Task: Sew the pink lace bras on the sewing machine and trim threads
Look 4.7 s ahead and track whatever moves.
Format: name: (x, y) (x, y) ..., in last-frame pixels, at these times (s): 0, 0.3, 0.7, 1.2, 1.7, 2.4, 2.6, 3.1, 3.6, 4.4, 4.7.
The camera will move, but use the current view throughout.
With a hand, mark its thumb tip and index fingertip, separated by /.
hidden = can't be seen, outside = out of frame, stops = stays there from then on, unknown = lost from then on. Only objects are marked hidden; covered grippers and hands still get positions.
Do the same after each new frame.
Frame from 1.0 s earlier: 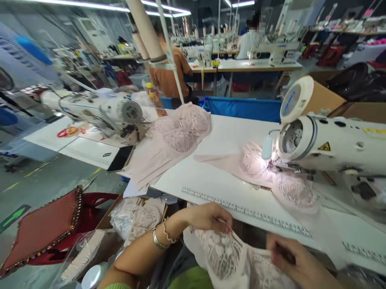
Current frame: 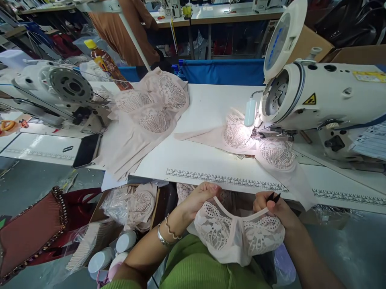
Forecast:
pink lace bra: (238, 233) (236, 230) (254, 231) (250, 210) (245, 223) (241, 206) (242, 206) (249, 219) (253, 213) (252, 215) (255, 214)
black thread snips: (273, 198) (271, 205) (268, 213) (264, 224) (288, 234) (290, 207) (292, 206) (265, 218) (279, 212) (276, 211) (274, 211)
left hand: (220, 186)/(207, 198) (225, 187)/(210, 199) (244, 199)/(238, 193) (241, 209)/(244, 209) (231, 200)/(225, 199) (220, 189)/(217, 189) (221, 189)/(217, 189) (252, 220)/(248, 219) (251, 209)/(243, 214) (258, 213)/(253, 209) (259, 206)/(256, 209)
right hand: (269, 203)/(271, 214) (266, 206)/(260, 215) (265, 230)/(273, 241) (267, 212)/(250, 209) (267, 227)/(276, 241) (271, 198)/(269, 196) (272, 196)/(273, 204) (252, 211)/(257, 219) (262, 205)/(265, 212) (257, 201)/(260, 205) (275, 200)/(267, 210)

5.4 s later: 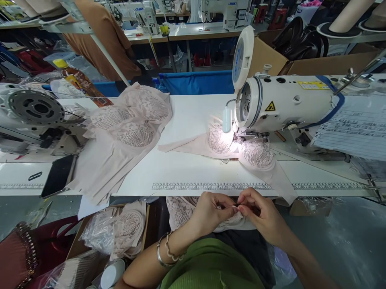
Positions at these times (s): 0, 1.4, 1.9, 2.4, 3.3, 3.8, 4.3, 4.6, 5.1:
pink lace bra: (236, 219) (203, 206) stops
pink lace bra: (238, 150) (238, 150) (235, 145) (235, 146) (233, 145) (235, 146) (235, 146) (234, 145) (229, 146)
black thread snips: (253, 210) hidden (260, 158) (254, 157) (244, 154) (245, 150) (246, 155) stops
left hand: (237, 209)/(238, 215) (199, 206)/(197, 207) (227, 155)/(229, 154) (228, 154)/(230, 156) (223, 145)/(230, 145) (228, 146)/(228, 149) (233, 158)/(233, 146) (229, 153)/(231, 149) (223, 141)/(227, 147)

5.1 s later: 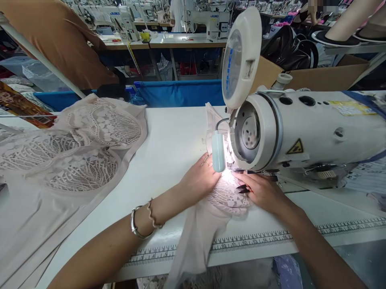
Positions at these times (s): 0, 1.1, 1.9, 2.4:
pink lace bra: (224, 181) (221, 178) (222, 174) (221, 171)
black thread snips: (243, 189) (252, 196) (248, 195) (248, 195)
left hand: (215, 173)/(221, 179) (230, 194)/(228, 191) (222, 178)/(223, 181) (216, 179)/(221, 185)
right hand: (249, 185)/(230, 174) (255, 184)/(234, 185) (253, 184)/(231, 181) (251, 183)/(230, 181)

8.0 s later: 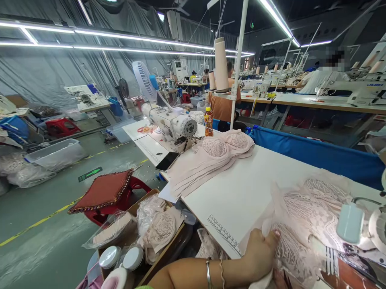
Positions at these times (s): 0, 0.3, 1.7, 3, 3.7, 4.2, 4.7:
pink lace bra: (286, 253) (285, 277) outside outside outside outside outside
black thread snips: hidden outside (364, 288) (346, 287) outside (345, 276) outside
left hand: (278, 229)/(276, 237) (279, 234)/(281, 236) outside/(341, 267) outside/(342, 266) outside/(343, 286) (324, 259)/(323, 265) (335, 288)/(336, 283)

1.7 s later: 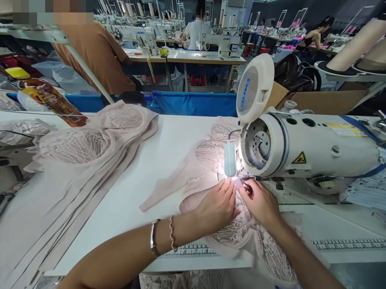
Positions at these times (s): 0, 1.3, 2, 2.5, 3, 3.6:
pink lace bra: (246, 225) (247, 227) (250, 228) (243, 216) (240, 214) (240, 209)
black thread snips: (247, 189) (241, 198) (246, 199) (239, 189) (256, 223) (250, 200)
left hand: (242, 208)/(236, 187) (242, 207)/(237, 185) (237, 209)/(240, 198) (228, 192)/(229, 195) (237, 208)/(237, 201) (242, 214)/(233, 199)
right hand: (244, 186)/(245, 190) (247, 192)/(236, 181) (254, 195)/(239, 186) (247, 186)/(238, 185) (251, 208)/(256, 221) (259, 199)/(238, 181)

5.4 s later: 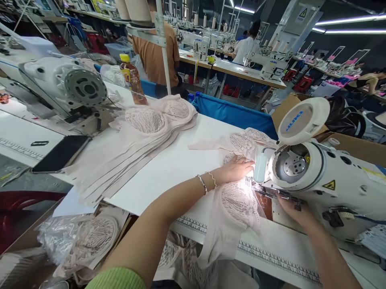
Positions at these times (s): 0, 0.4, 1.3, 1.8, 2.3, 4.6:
pink lace bra: (236, 197) (236, 194) (204, 214) (204, 218) (205, 219) (166, 145)
black thread snips: hidden hidden (260, 225) (247, 205) (241, 206) (262, 216)
left hand: (243, 169)/(250, 172) (244, 169)/(250, 172) (233, 191)/(228, 190) (233, 189)/(232, 195) (235, 200)/(232, 205) unknown

